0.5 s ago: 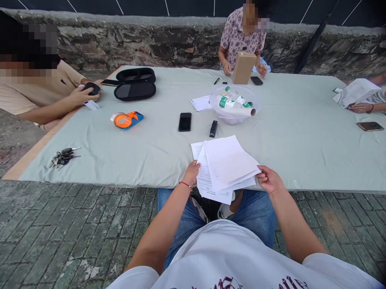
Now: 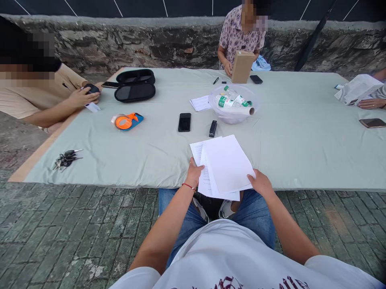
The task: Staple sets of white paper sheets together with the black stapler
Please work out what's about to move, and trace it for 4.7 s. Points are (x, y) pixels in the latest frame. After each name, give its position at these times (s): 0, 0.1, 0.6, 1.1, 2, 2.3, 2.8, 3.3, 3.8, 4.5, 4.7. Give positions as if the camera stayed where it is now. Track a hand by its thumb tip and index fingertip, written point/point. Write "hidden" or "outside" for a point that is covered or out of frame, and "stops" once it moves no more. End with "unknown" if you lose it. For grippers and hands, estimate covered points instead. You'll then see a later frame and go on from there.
stack of white paper sheets: (223, 166) (221, 166) (222, 166) (219, 167) (229, 143) (225, 142) (218, 141) (216, 139) (216, 158) (221, 145) (220, 152)
left hand: (206, 165)/(199, 156) (206, 164)/(199, 157) (207, 159)/(207, 160) (211, 164)/(210, 163) (213, 156)/(212, 145) (213, 158)/(212, 146) (208, 148)/(205, 138) (199, 137)/(199, 137) (203, 152)/(204, 151) (209, 154)/(208, 144) (208, 156)/(206, 146)
right hand: (249, 175)/(251, 172) (245, 175)/(246, 175) (245, 175)/(247, 174) (241, 173)/(239, 174) (244, 158)/(240, 148) (241, 154)/(239, 150) (238, 156)/(233, 145) (237, 157)/(232, 153) (234, 175)/(230, 173) (234, 160)/(230, 153) (232, 161)/(230, 151)

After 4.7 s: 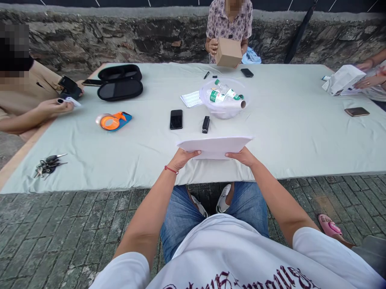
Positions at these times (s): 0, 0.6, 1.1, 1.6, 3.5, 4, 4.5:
stack of white paper sheets: (214, 147) (217, 140) (221, 169) (218, 169) stops
left hand: (202, 151)/(200, 142) (205, 149)/(203, 144) (192, 142)/(193, 148) (194, 144)/(193, 153) (199, 148)/(201, 151) stops
right hand: (226, 155)/(224, 146) (227, 147)/(224, 142) (231, 169)/(227, 164) (233, 148)/(231, 143) unknown

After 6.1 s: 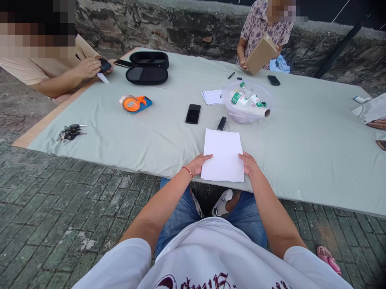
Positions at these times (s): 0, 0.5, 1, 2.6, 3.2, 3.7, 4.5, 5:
stack of white paper sheets: (223, 155) (221, 150) (220, 150) (224, 163) (229, 174) stops
left hand: (213, 155)/(216, 155) (211, 154)/(214, 153) (212, 158)/(215, 157) (215, 175)/(217, 171) (208, 155)/(210, 158) (209, 147)/(208, 151) stops
right hand: (237, 154)/(237, 152) (235, 163)/(234, 160) (221, 188)/(214, 188) (242, 161)/(238, 164) (244, 173)/(244, 172) (245, 157)/(243, 158) (241, 149)/(239, 151) (242, 150)/(241, 152)

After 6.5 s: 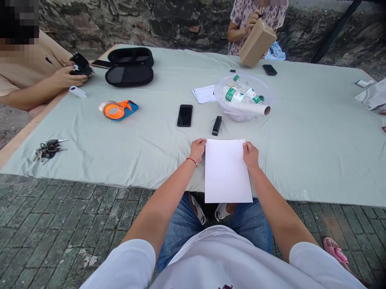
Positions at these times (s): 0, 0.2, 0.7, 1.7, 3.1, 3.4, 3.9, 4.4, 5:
black stapler: (217, 125) (217, 125) (217, 125) (217, 125) (212, 129) (211, 131) (212, 130) (214, 124) (216, 119)
left hand: (208, 140)/(207, 144) (208, 140)/(206, 144) (207, 140)/(205, 144) (212, 145)/(209, 148) (214, 146)/(211, 146) (214, 147)/(211, 146) (214, 146)/(212, 146) (214, 146)/(213, 146) (208, 143)/(208, 144)
right hand: (245, 144)/(242, 148) (246, 144)/(243, 147) (245, 144)/(243, 148) (246, 142)/(244, 145) (211, 131)/(211, 125) (211, 132)/(211, 126) (211, 133)/(211, 125) (216, 122)/(218, 120) (247, 149)/(246, 149)

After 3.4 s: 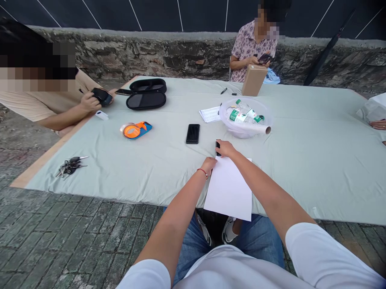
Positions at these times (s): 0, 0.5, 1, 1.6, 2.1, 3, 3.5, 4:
stack of white paper sheets: (229, 188) (230, 188) (231, 187) (228, 183) (227, 183) (231, 177) (233, 168) (229, 165)
black stapler: (218, 149) (219, 148) (221, 143) stops
left hand: (220, 162)/(218, 162) (220, 162)/(218, 162) (220, 162)/(219, 163) (215, 160)/(214, 160) (213, 160)/(212, 160) (218, 162)/(217, 164) (220, 168)/(221, 169) (217, 169)/(217, 168)
right hand: (217, 149)/(216, 143) (216, 150)/(217, 143) (221, 140)/(223, 138) (251, 165)/(250, 164) (248, 168)/(245, 168) (248, 170)/(245, 172) (251, 168)/(250, 171) (248, 171)/(244, 171)

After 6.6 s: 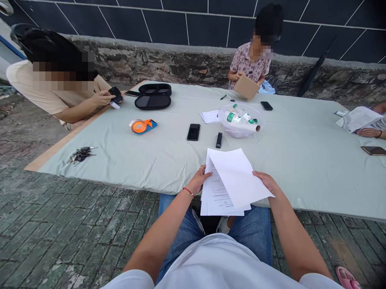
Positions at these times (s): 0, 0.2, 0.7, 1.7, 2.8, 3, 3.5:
left hand: (214, 172)/(210, 168) (214, 164)/(211, 163) (217, 166)/(212, 168) (218, 169)/(212, 170) (215, 163)/(212, 171) (213, 163)/(213, 170) (218, 164)/(214, 167)
right hand: (252, 174)/(249, 174) (249, 176)/(248, 177) (245, 168)/(244, 169) (227, 156)/(225, 155) (223, 176)/(220, 174) (228, 172)/(226, 175) (231, 167)/(231, 169)

